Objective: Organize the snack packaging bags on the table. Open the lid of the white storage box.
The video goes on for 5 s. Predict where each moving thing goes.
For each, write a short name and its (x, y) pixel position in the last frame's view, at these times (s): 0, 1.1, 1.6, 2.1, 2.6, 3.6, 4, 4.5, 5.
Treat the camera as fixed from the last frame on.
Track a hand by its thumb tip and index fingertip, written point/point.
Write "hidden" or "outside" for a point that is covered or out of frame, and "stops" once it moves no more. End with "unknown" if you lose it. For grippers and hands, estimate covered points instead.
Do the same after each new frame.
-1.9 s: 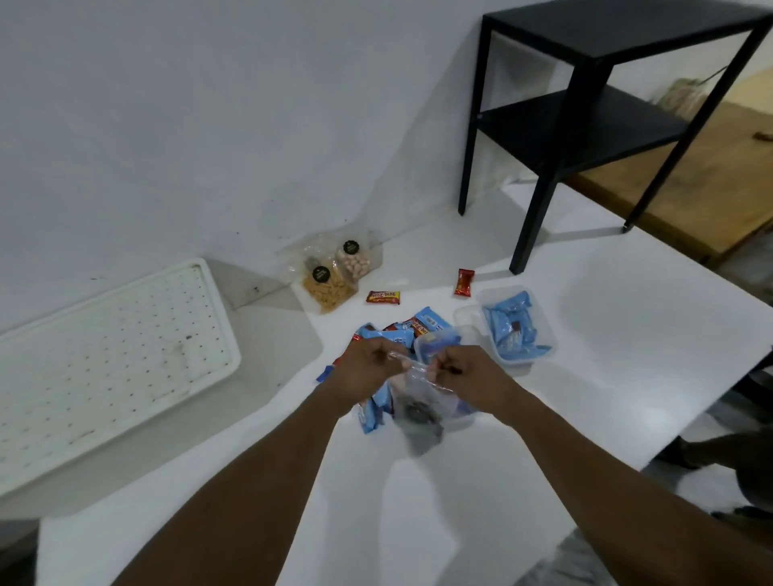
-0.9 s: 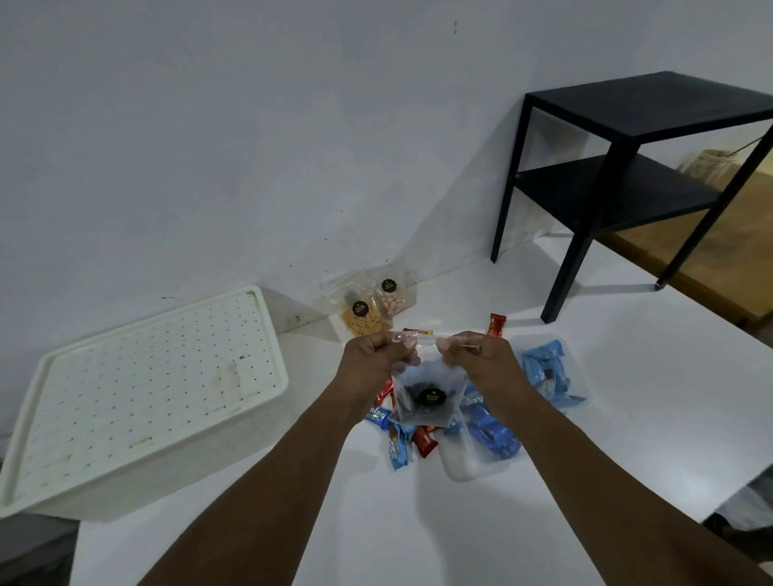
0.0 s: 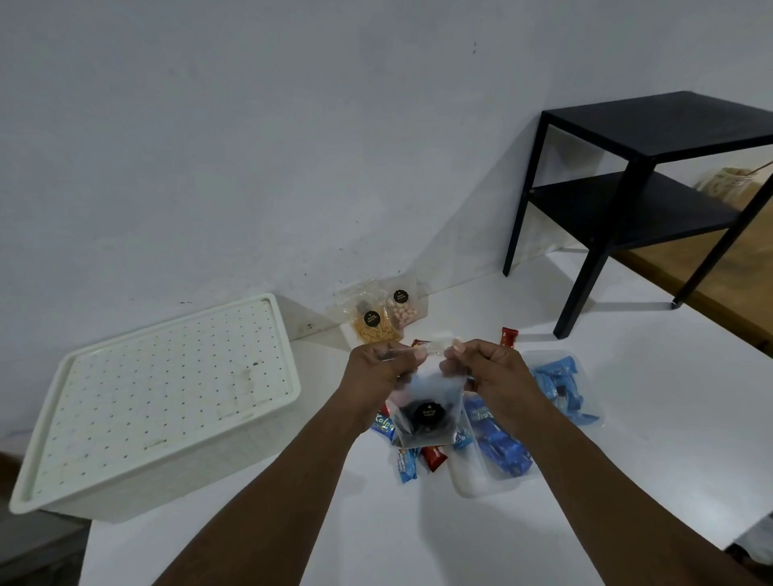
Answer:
white perforated box lid: (167, 393) (167, 393) (167, 393) (167, 393) (167, 393) (167, 393) (167, 393) (198, 386) (216, 371)
clear bag of dark snacks: (426, 405) (433, 393) (441, 367) (417, 363) (386, 339) (381, 356) stops
left hand: (422, 352)/(419, 363) (422, 368)/(429, 384) (423, 368)/(419, 365) (392, 359)/(408, 347) (369, 330)/(372, 319) (291, 351)/(283, 332) (181, 462)/(159, 446) (101, 452)/(64, 443) (80, 455)/(29, 433)
right hand: (458, 345)/(445, 355) (444, 341)/(435, 330) (456, 326)/(444, 315) (426, 317)/(432, 312) (390, 318)/(385, 317) (314, 321)/(306, 318) (248, 383)/(255, 371) (256, 376)/(267, 351) (248, 367)/(264, 343)

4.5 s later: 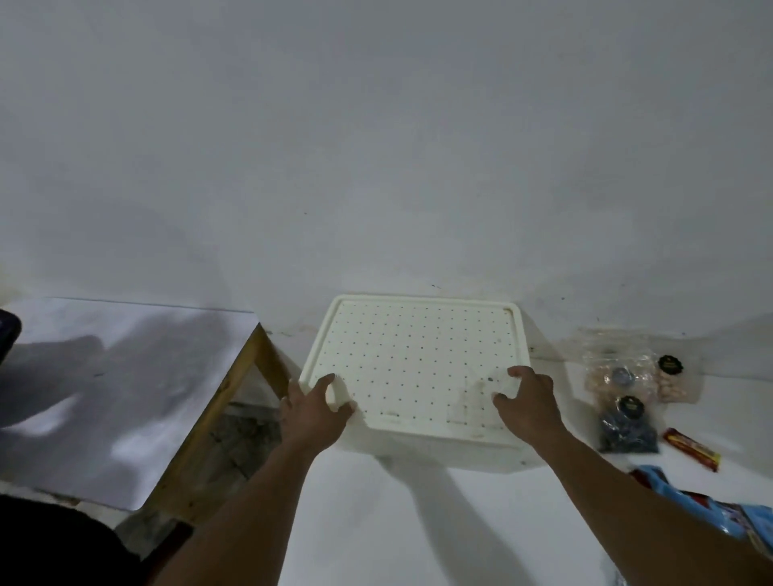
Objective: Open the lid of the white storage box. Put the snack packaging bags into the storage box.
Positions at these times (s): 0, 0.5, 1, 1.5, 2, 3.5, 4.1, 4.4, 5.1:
white perforated box lid: (418, 365) (433, 356) (437, 449) outside outside outside outside outside hidden
clear bag of dark snacks: (628, 425) (628, 425) (628, 425) (628, 425) (628, 425) (660, 424) (660, 365) (538, 341) (461, 367)
left hand: (357, 399)/(332, 374) (350, 398)/(320, 358) outside/(287, 511) outside outside (603, 403)/(619, 398) (579, 331)/(574, 320) (455, 315)/(449, 286) (403, 370)/(412, 351)
right hand: (495, 394)/(510, 372) (500, 386)/(523, 368) (529, 563)/(553, 531) outside outside (672, 428)/(665, 418) (676, 366)/(669, 351) (552, 332)/(548, 317) (479, 370)/(472, 357)

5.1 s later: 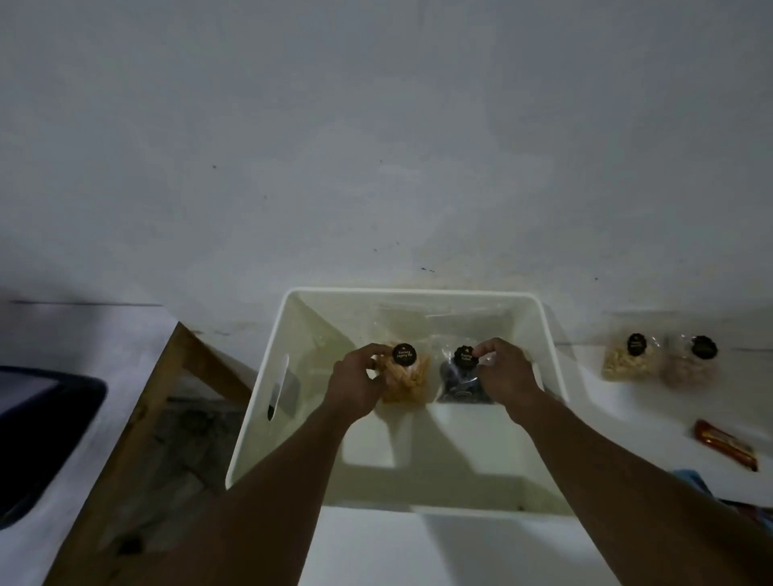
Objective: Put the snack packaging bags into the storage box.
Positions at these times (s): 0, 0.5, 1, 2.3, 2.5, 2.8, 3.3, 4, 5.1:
clear bag of dark snacks: (464, 375) (513, 396) (513, 396) (513, 396) (513, 396) (513, 396) (513, 396) hidden hidden
left hand: (386, 381)/(397, 355) (417, 374)/(413, 336) (673, 380)/(668, 349) (535, 334)/(555, 314) (412, 368)/(432, 350) (382, 407)/(403, 396) (437, 425)/(443, 405) outside outside
right hand: (485, 373)/(475, 356) (503, 359)/(497, 348) outside/(771, 384) (669, 336)/(659, 318) (557, 353)/(544, 338) (504, 396)/(488, 387) (543, 437)/(541, 428) outside outside

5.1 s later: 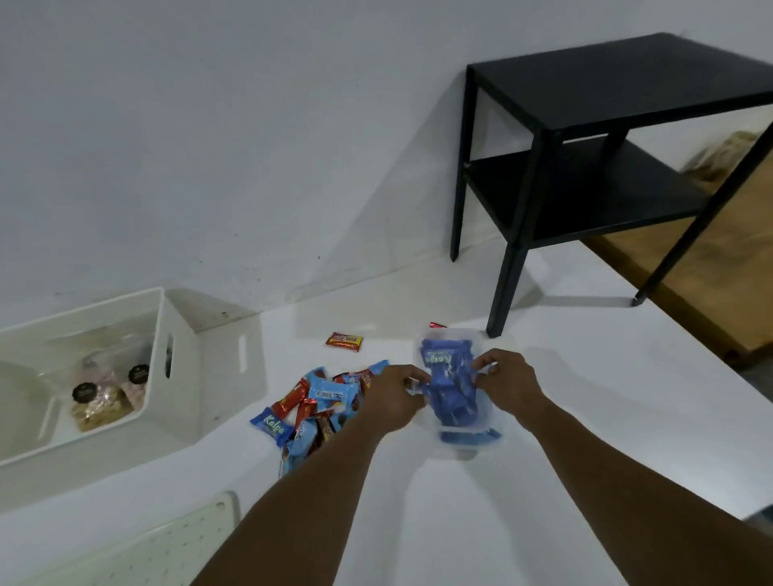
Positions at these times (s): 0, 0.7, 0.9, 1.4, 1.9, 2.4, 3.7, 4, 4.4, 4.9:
left hand: (424, 398)/(428, 385) (414, 386)/(406, 350) (327, 347)/(323, 311) outside outside outside (315, 456)/(308, 389) (320, 428)/(314, 390) (309, 408)/(306, 396) (240, 365)/(240, 344)
right hand: (476, 381)/(474, 373) (456, 372)/(450, 360) (378, 325)/(370, 314) outside outside (19, 412)/(15, 401) (339, 423)/(326, 375) (346, 396)/(329, 374) (359, 382)/(347, 371) (300, 336)/(290, 324)

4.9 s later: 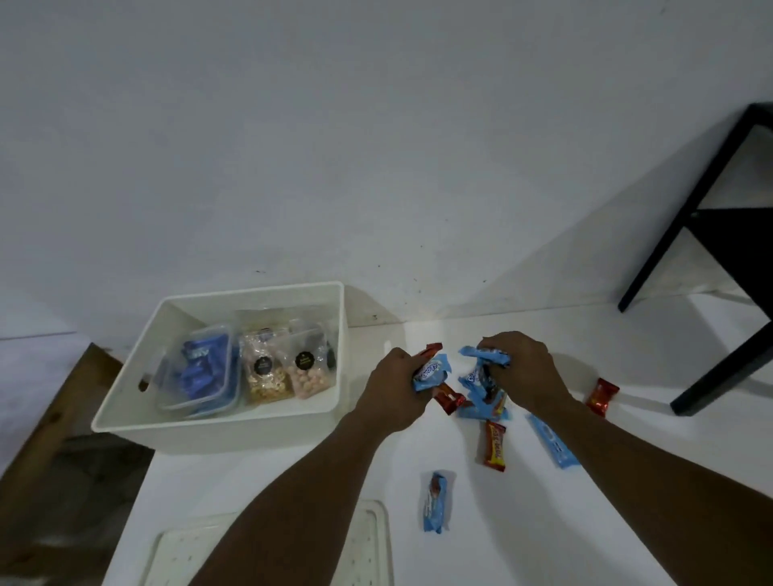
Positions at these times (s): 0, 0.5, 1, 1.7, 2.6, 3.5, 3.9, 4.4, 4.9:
left hand: (436, 386)/(434, 363) (241, 359)/(238, 349) (254, 380)/(259, 361) (362, 386)/(358, 376) (471, 452)/(470, 440) (504, 383)/(508, 372) (507, 404)/(505, 387) (436, 376)/(430, 365) (251, 353)/(244, 342)
right hand: (497, 369)/(485, 354) (296, 330)/(281, 317) (283, 354)/(285, 339) (396, 386)/(392, 383) (527, 445)/(530, 418) (586, 392)/(587, 384) (564, 411)/(562, 405) (497, 370)/(495, 357) (313, 324)/(308, 313)

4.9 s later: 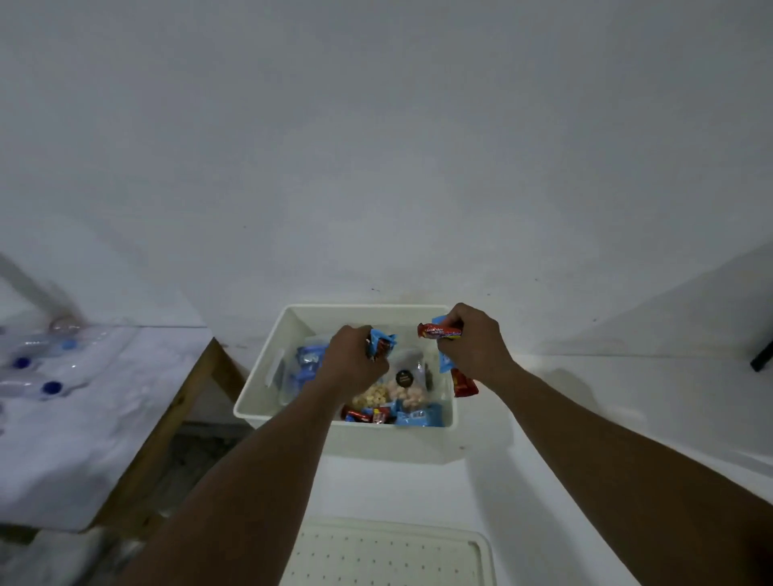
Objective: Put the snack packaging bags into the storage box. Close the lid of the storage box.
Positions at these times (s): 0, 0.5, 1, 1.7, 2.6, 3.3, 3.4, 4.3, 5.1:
left hand: (383, 364)/(376, 353) (362, 383)/(359, 373) (358, 389)/(357, 372) (339, 410)/(345, 401) outside outside outside (281, 415)/(256, 395) (330, 396)/(318, 362)
right hand: (444, 344)/(443, 332) (400, 361)/(400, 350) (391, 364)/(397, 358) (397, 405)/(390, 407) outside outside outside (424, 408)/(439, 390) (381, 391)/(394, 367)

